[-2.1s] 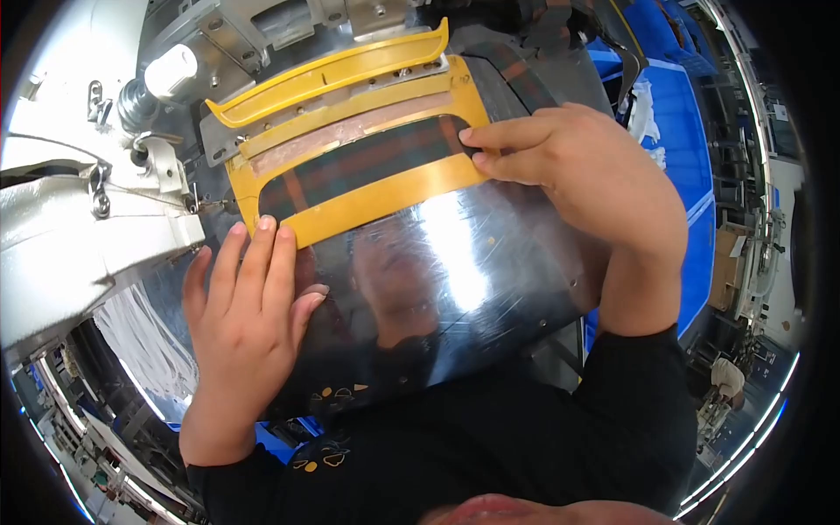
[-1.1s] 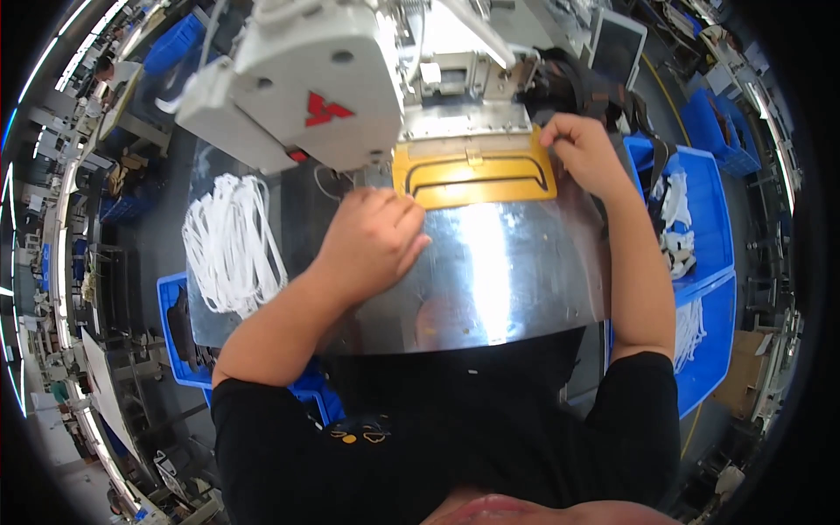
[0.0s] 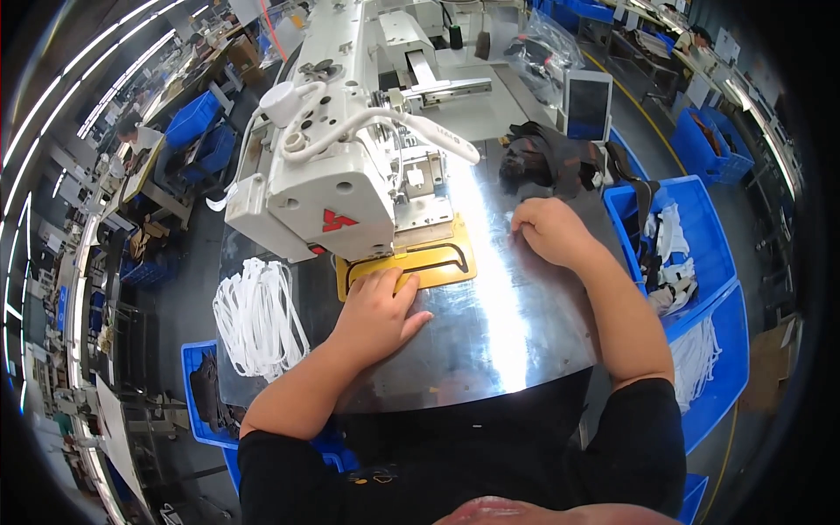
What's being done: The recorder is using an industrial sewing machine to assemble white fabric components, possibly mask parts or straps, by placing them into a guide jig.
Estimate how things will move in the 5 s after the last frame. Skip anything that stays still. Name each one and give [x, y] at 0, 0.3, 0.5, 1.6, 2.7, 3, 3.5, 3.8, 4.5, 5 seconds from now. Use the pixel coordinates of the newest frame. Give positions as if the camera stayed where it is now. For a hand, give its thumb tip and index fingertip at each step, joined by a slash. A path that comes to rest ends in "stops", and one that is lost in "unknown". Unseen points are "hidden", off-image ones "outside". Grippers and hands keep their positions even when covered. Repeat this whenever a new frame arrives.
yellow hinged sewing jig: [404, 262] [414, 262] [421, 263] [441, 228] [434, 237] [422, 241] [397, 249] [381, 252] [362, 258] [359, 253]
left hand: [425, 317]/[414, 280] [425, 319]/[418, 280] [430, 323]/[427, 283] [430, 322]/[425, 284] [402, 304]/[388, 275] [403, 304]/[383, 270] stops
right hand: [525, 227]/[519, 229] [502, 264]/[490, 259] [492, 280]/[480, 272] [496, 239]/[494, 232] [491, 256]/[486, 247] [488, 265]/[480, 251] [487, 274]/[477, 253] stops

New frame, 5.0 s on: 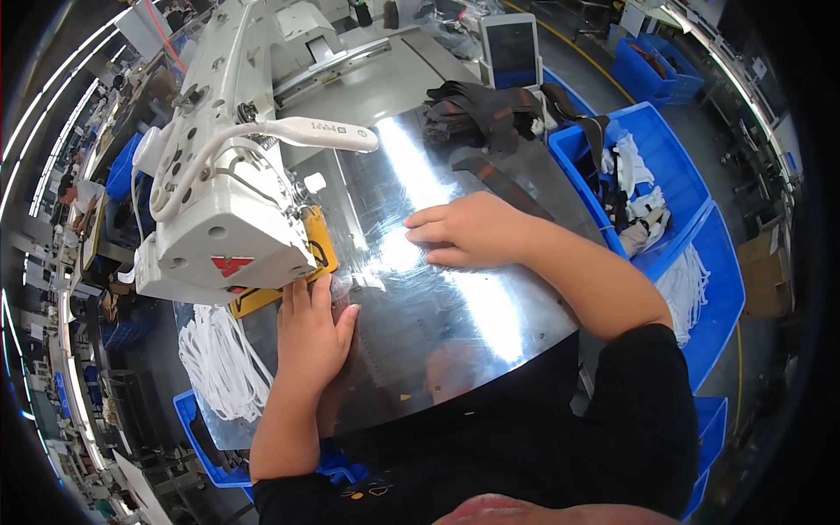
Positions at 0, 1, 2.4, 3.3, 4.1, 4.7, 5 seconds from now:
yellow hinged sewing jig: [299, 266] [294, 288] [330, 278] [408, 247] [402, 250] [401, 239] [408, 229]
left hand: [348, 310]/[322, 275] [352, 318]/[328, 296] [372, 320]/[352, 298] [352, 309]/[334, 295] [354, 312]/[342, 311] [346, 319]/[337, 313] [345, 317]/[336, 312]
right hand: [434, 259]/[417, 239] [432, 258]/[414, 238] [442, 237]/[440, 227] [459, 200]/[458, 191] [460, 221]/[454, 207] [454, 171]/[439, 163] [453, 184]/[440, 146]

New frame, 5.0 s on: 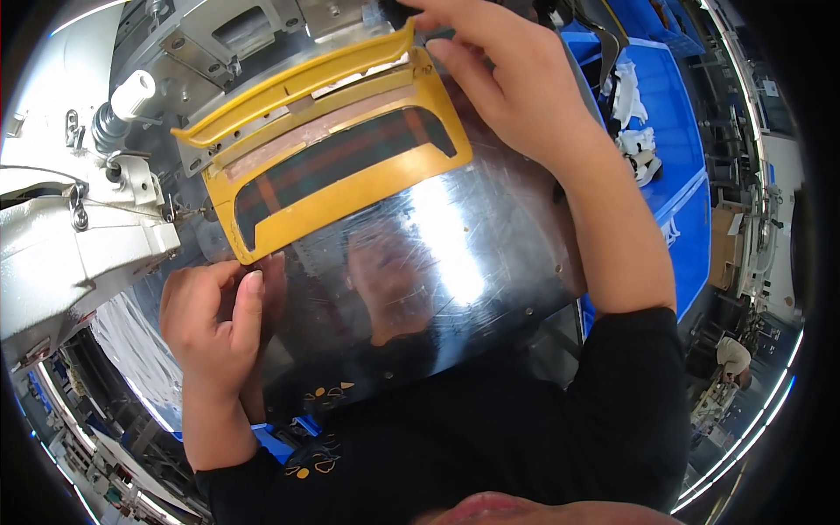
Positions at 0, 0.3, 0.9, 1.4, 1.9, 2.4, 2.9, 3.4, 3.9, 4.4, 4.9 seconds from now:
yellow hinged sewing jig: [335, 147] [318, 141] stops
dark plaid fabric piece: [344, 152] [336, 158] [331, 160] [344, 207] [167, 272] hidden hidden hidden hidden hidden hidden
narrow white notched strip: hidden hidden hidden hidden hidden hidden hidden hidden [247, 414] [331, 243] [307, 145]
bundle of white strips: [134, 354] [134, 354] [134, 354] [134, 354] [134, 354] [134, 354] [134, 354] [131, 347] [137, 412] [163, 356] [149, 342]
left hand: [250, 278]/[237, 273] [254, 277]/[241, 271] [259, 274]/[243, 272] [268, 282]/[213, 241] [142, 398]/[135, 383] [150, 400]/[150, 402] [171, 361]/[161, 363] [148, 376]/[141, 373] [224, 419]/[218, 422] [247, 362]/[205, 342] [309, 294]/[254, 234]
right hand: [425, 72]/[411, 1] [430, 115]/[414, 102] [392, 164]/[382, 138] [440, 166]/[452, 144] [453, 72]/[457, 69] [426, 79]/[430, 79] [415, 104]/[416, 104] [405, 124]/[413, 125] [385, 225]/[360, 180] [402, 222]/[401, 204] [392, 124]/[396, 107]

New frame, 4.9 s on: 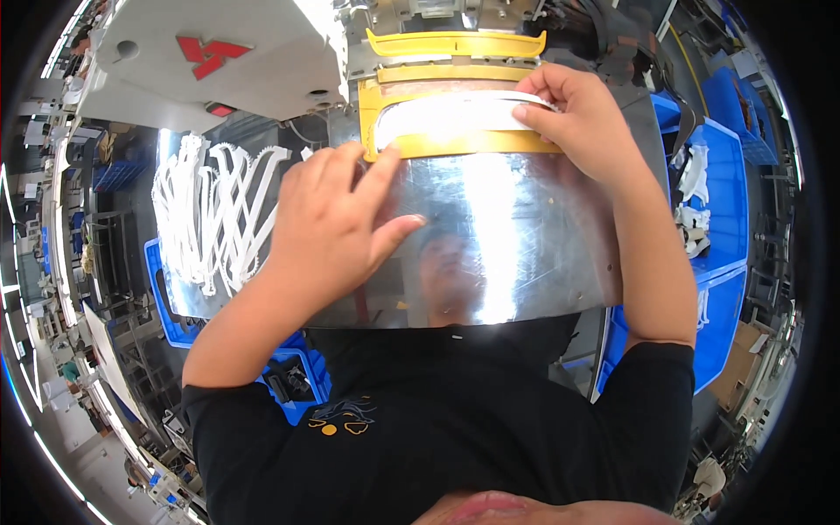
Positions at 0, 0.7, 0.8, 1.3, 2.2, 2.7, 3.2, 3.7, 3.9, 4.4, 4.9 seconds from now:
dark plaid fabric piece: hidden hidden hidden [593, 90] [606, 91] [617, 137] stops
narrow white notched strip: [453, 98] [468, 103] [468, 102] [451, 105] [471, 104] stops
stack of white fabric pieces: hidden hidden hidden hidden hidden [699, 174] [699, 174] [692, 168] [691, 166] [728, 177] [726, 168]
left hand: [402, 217]/[381, 147] [396, 209]/[375, 138] [396, 209]/[376, 141] [387, 207]/[373, 151] [381, 208]/[371, 155] [367, 216]/[361, 169] [399, 320]/[390, 243] [384, 324]/[365, 259] [394, 324]/[384, 257] [403, 321]/[397, 244] [437, 250]/[455, 195]
right hand: [516, 112]/[521, 103] [533, 123]/[566, 111] [534, 127]/[569, 114] [503, 159]/[497, 125] [596, 101]/[617, 84] [721, 186]/[721, 190] [695, 186]/[693, 197] [691, 176]/[685, 178] [691, 175]/[684, 178] [713, 169]/[721, 172] [666, 188]/[642, 102]

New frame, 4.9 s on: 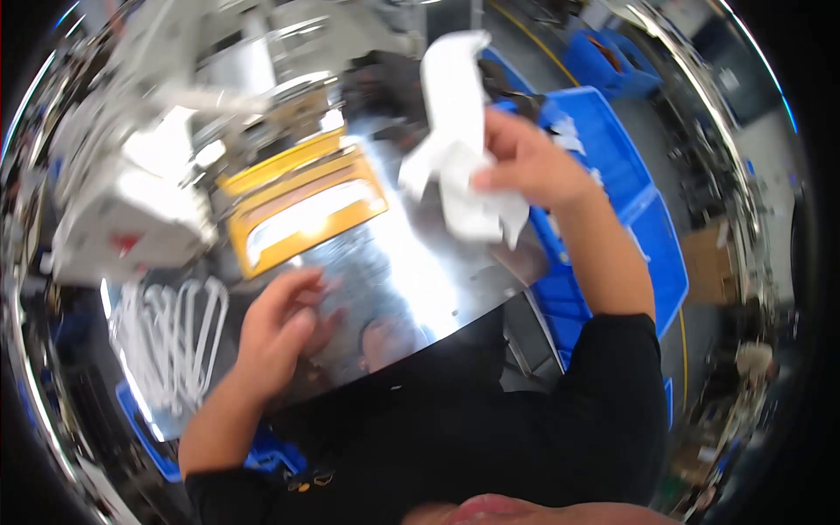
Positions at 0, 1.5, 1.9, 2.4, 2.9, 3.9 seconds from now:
stack of white fabric pieces: [459, 142] [273, 337] [269, 305] [258, 302] [318, 325] [302, 333]
left hand: [308, 318]/[320, 274] [263, 245]/[332, 229] [298, 257]/[303, 223] [198, 307]/[206, 224] [322, 372]/[304, 300] [318, 351]/[296, 301]
right hand: [476, 182]/[438, 124] [311, 318]/[291, 308] [326, 360]/[305, 288] [376, 326]/[353, 253] [387, 271]/[386, 255] [362, 317]/[316, 296]

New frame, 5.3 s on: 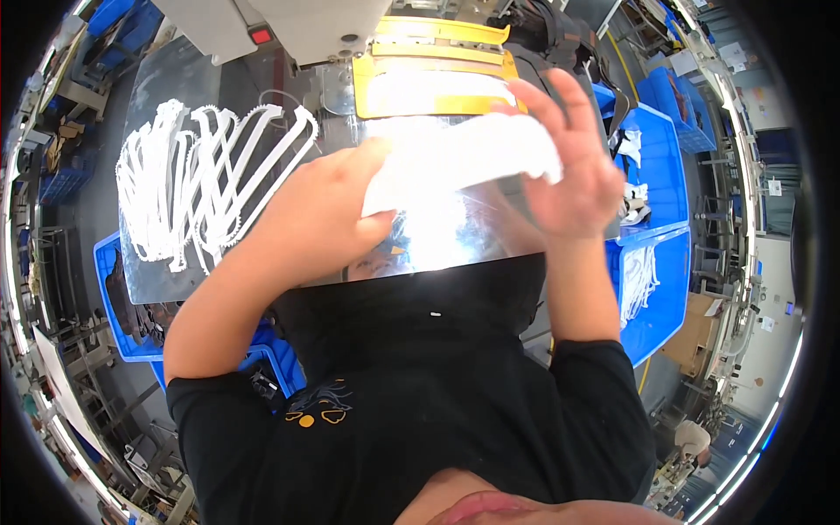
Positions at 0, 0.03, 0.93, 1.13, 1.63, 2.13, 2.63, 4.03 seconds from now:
stack of white fabric pieces: [457, 155] [452, 172] [431, 216] [429, 204] [433, 214] stops
single white fabric piece: hidden hidden hidden hidden [622, 133] [420, 86] [424, 89] [438, 92]
left hand: [399, 212]/[395, 142] [391, 216]/[392, 151] [376, 197]/[363, 190] [387, 197]/[368, 195] [391, 173]/[386, 175] [370, 137]/[359, 127] [365, 152]/[373, 110] [350, 157]/[354, 118]
right hand: [582, 151]/[527, 80] [602, 155]/[539, 88] [492, 210]/[490, 177] [469, 206]/[457, 163] [629, 166]/[599, 107] [415, 80]/[427, 81] [410, 87]/[417, 78] [487, 93]/[509, 101]

